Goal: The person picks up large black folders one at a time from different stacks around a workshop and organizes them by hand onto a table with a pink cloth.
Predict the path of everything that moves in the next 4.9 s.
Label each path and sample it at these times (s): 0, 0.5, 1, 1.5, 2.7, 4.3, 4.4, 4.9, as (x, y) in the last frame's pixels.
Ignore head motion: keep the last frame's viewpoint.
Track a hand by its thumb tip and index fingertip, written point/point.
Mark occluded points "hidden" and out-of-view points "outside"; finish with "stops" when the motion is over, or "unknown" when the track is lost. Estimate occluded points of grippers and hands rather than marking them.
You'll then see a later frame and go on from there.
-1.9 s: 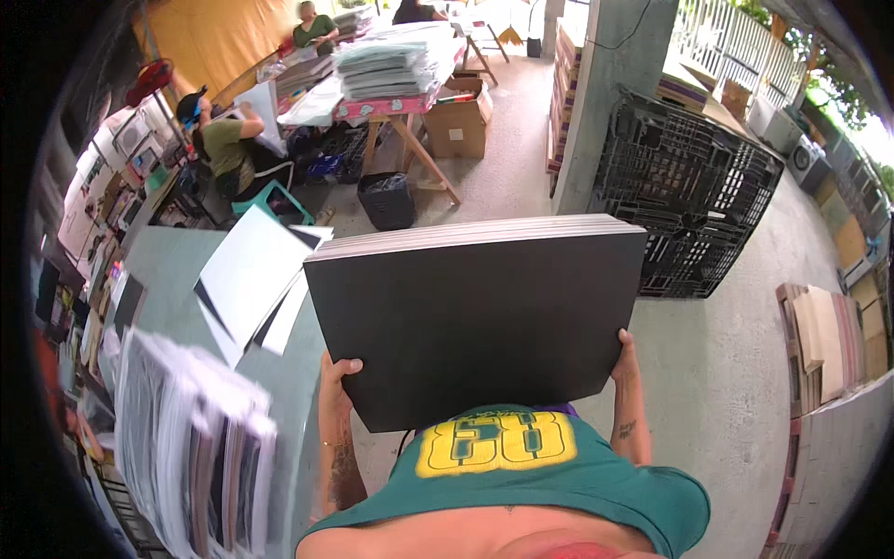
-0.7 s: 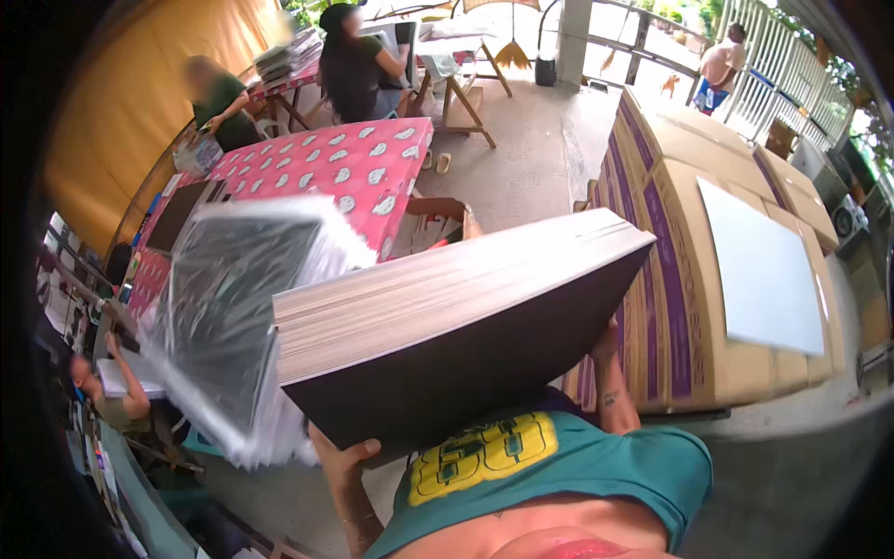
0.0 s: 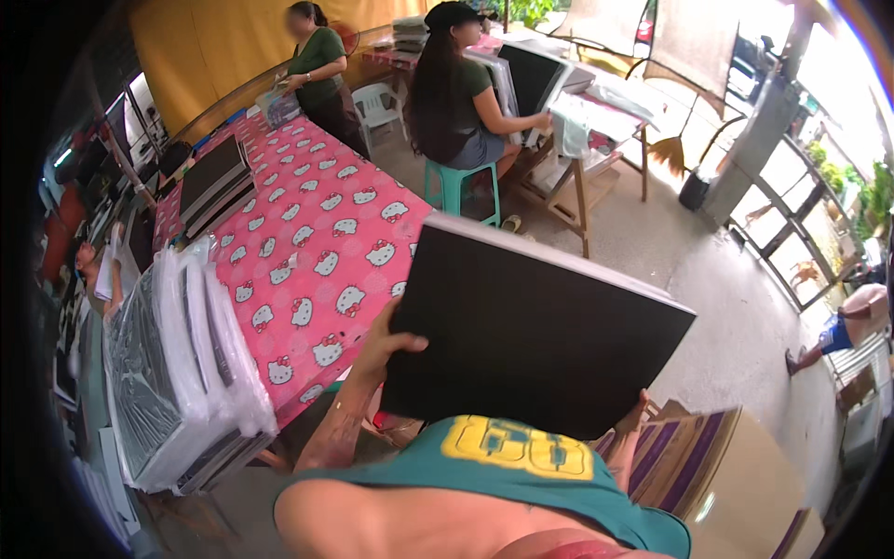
thick stack of black folders: (531, 335) (641, 213) (678, 162) (679, 125) (612, 104) (619, 92) stops
left hand: (420, 344)/(417, 300) (608, 180)/(597, 164) (656, 129)/(650, 124) (669, 106)/(661, 103) (618, 76)/(612, 73) (646, 85)/(643, 81) (646, 85)/(643, 82) (644, 49)/(643, 49)
right hand: (646, 391)/(629, 369) (714, 262)/(695, 259) (727, 205)/(715, 206) (717, 141)/(708, 144) (627, 80)/(622, 91) (640, 87)/(636, 88) (640, 86)/(636, 87) (636, 63)/(625, 63)

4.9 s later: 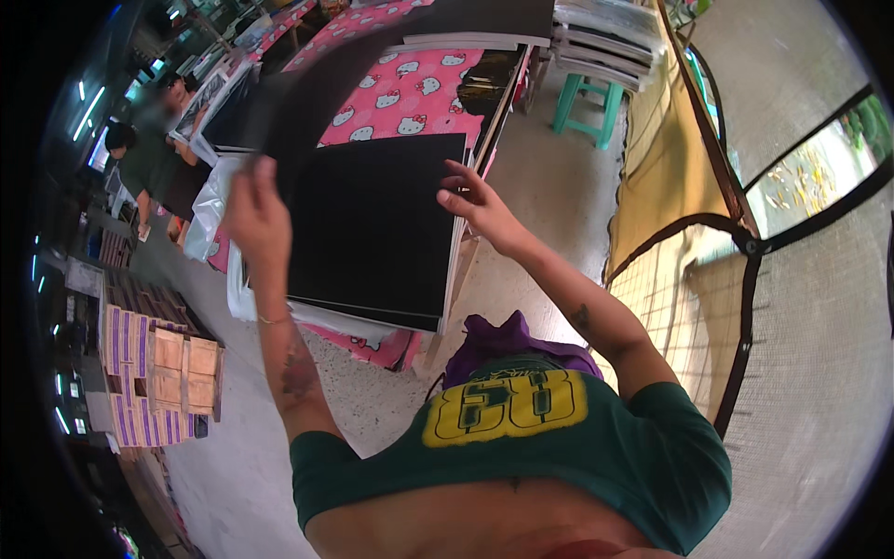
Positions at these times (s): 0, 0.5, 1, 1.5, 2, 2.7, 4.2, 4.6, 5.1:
batch of black folders: (314, 91) (439, 6) (449, 47) (486, 7) (485, 30) (471, 16) outside stops
left hand: (268, 162)/(257, 162) (265, 54)/(266, 43) (368, 96)/(359, 90) (416, 10)/(400, 5) (425, 17)/(409, 35) (370, 44)/(363, 47) outside stops
right hand: (440, 193)/(447, 163) (533, 21)/(530, 21) (526, 43)/(533, 33) (542, 18)/(553, 16) (538, 9)/(543, 16) (548, 15)/(556, 7) outside stops

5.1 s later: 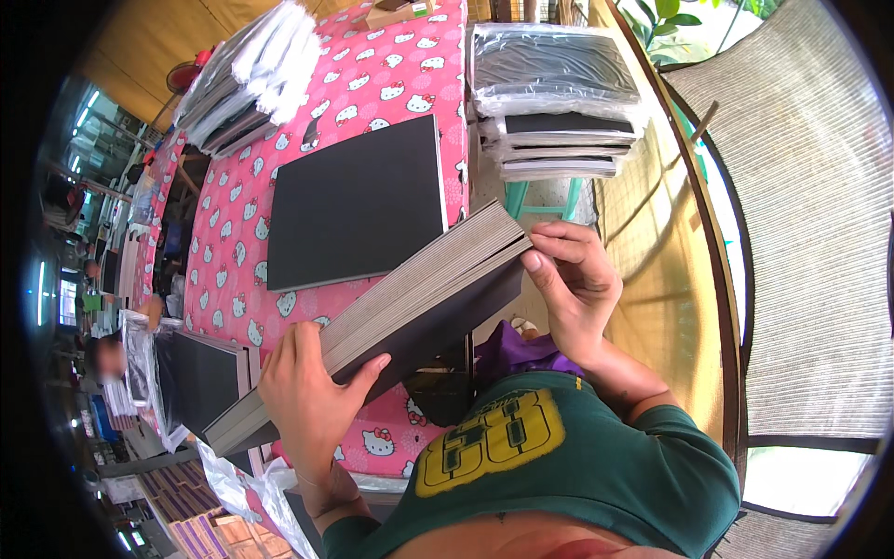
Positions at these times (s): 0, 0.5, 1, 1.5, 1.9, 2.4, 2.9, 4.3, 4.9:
right hand: (524, 261)/(533, 241) (532, 278)/(548, 267) (529, 285)/(525, 222) (528, 282)/(526, 242) (524, 277)/(522, 228) (526, 282)/(522, 222) (527, 278)/(531, 243) (520, 281)/(517, 221) (515, 271)/(514, 229)

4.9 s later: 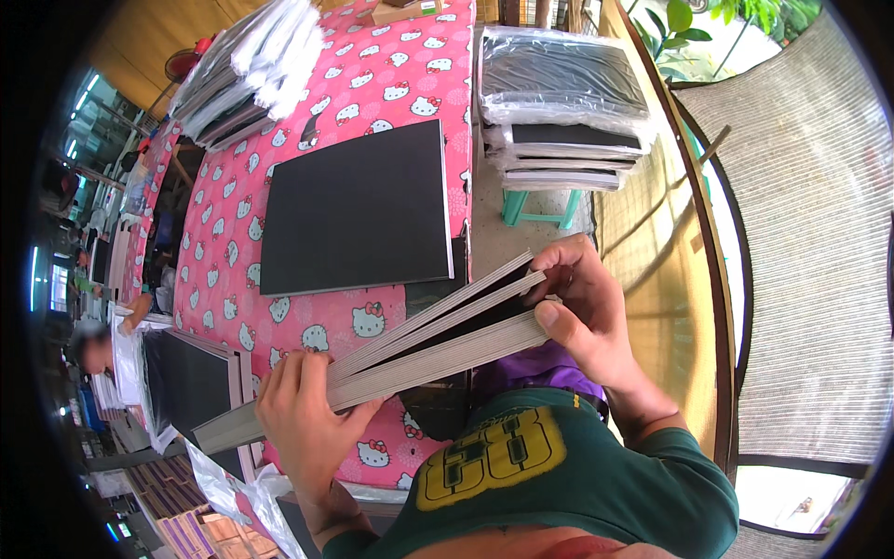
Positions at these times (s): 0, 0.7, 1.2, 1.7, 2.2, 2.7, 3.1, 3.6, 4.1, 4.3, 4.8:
batch of black folders: (394, 355) (394, 343) (401, 335) (371, 226) (407, 206) (402, 213) (402, 216) (402, 186) (392, 171) (389, 162) (371, 169)
left hand: (384, 392)/(325, 368) (342, 411)/(272, 363) (286, 444)/(287, 424) (223, 275)/(226, 304) (291, 204)/(286, 235) (272, 286)/(286, 283) (303, 282)/(314, 276) (304, 239)/(316, 237) (355, 245)/(369, 255) (356, 266)/(353, 274) outside
right hand: (536, 310)/(535, 264) (528, 325)/(528, 249) (542, 311)/(541, 262) (491, 186)/(490, 192) (477, 169)/(477, 179) (483, 165)/(470, 176) (513, 145)/(480, 157) (492, 130)/(474, 133) (478, 126)/(468, 133) (485, 114)/(473, 124) (299, 391)/(288, 383)

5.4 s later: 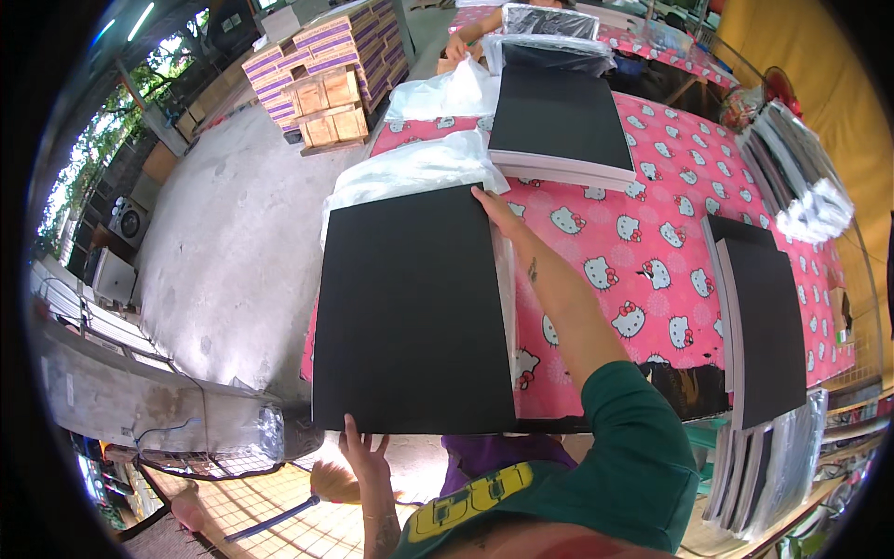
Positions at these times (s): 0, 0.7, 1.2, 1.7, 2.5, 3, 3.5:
batch of black folders: (412, 310) (424, 375) (566, 319) (704, 340) (736, 361) (760, 368) (759, 360)
left hand: (346, 420)/(347, 420) (314, 408)/(316, 416) (354, 382)/(319, 344) (544, 305)/(526, 254) (517, 271)/(509, 213) (735, 374)/(750, 322) (734, 367)/(748, 315)
right hand: (471, 188)/(470, 195) (549, 260)/(530, 278) (690, 346)/(691, 311) (768, 403)/(782, 367) (802, 400)/(832, 354) (866, 393)/(886, 331) (830, 404)/(833, 392)

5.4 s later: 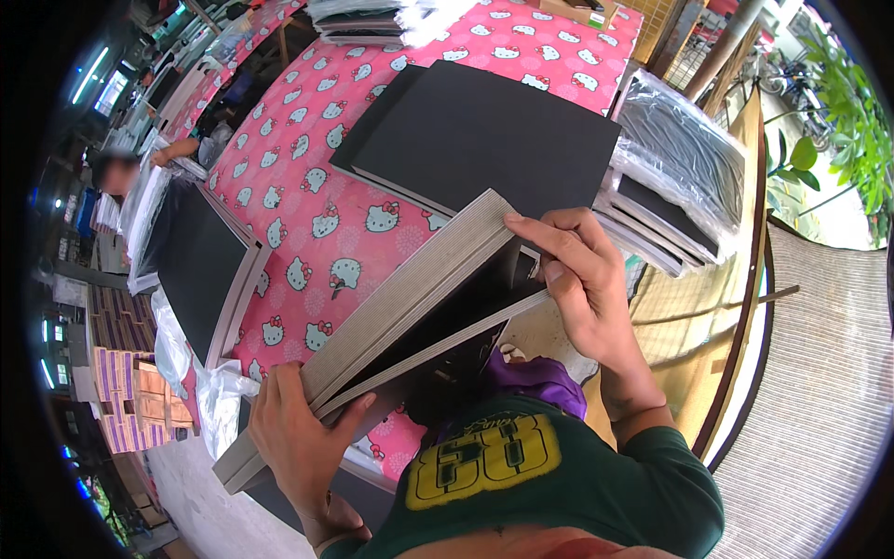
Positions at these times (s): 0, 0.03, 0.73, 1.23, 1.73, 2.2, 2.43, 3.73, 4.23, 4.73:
right hand: (557, 268)/(522, 225) (558, 268)/(523, 226) (543, 264)/(536, 214) (542, 276)/(531, 217) (540, 272)/(530, 216) (539, 274)/(532, 219) (535, 265)/(543, 239) (533, 259)/(530, 225) (526, 254)/(518, 203) (528, 257)/(515, 206)

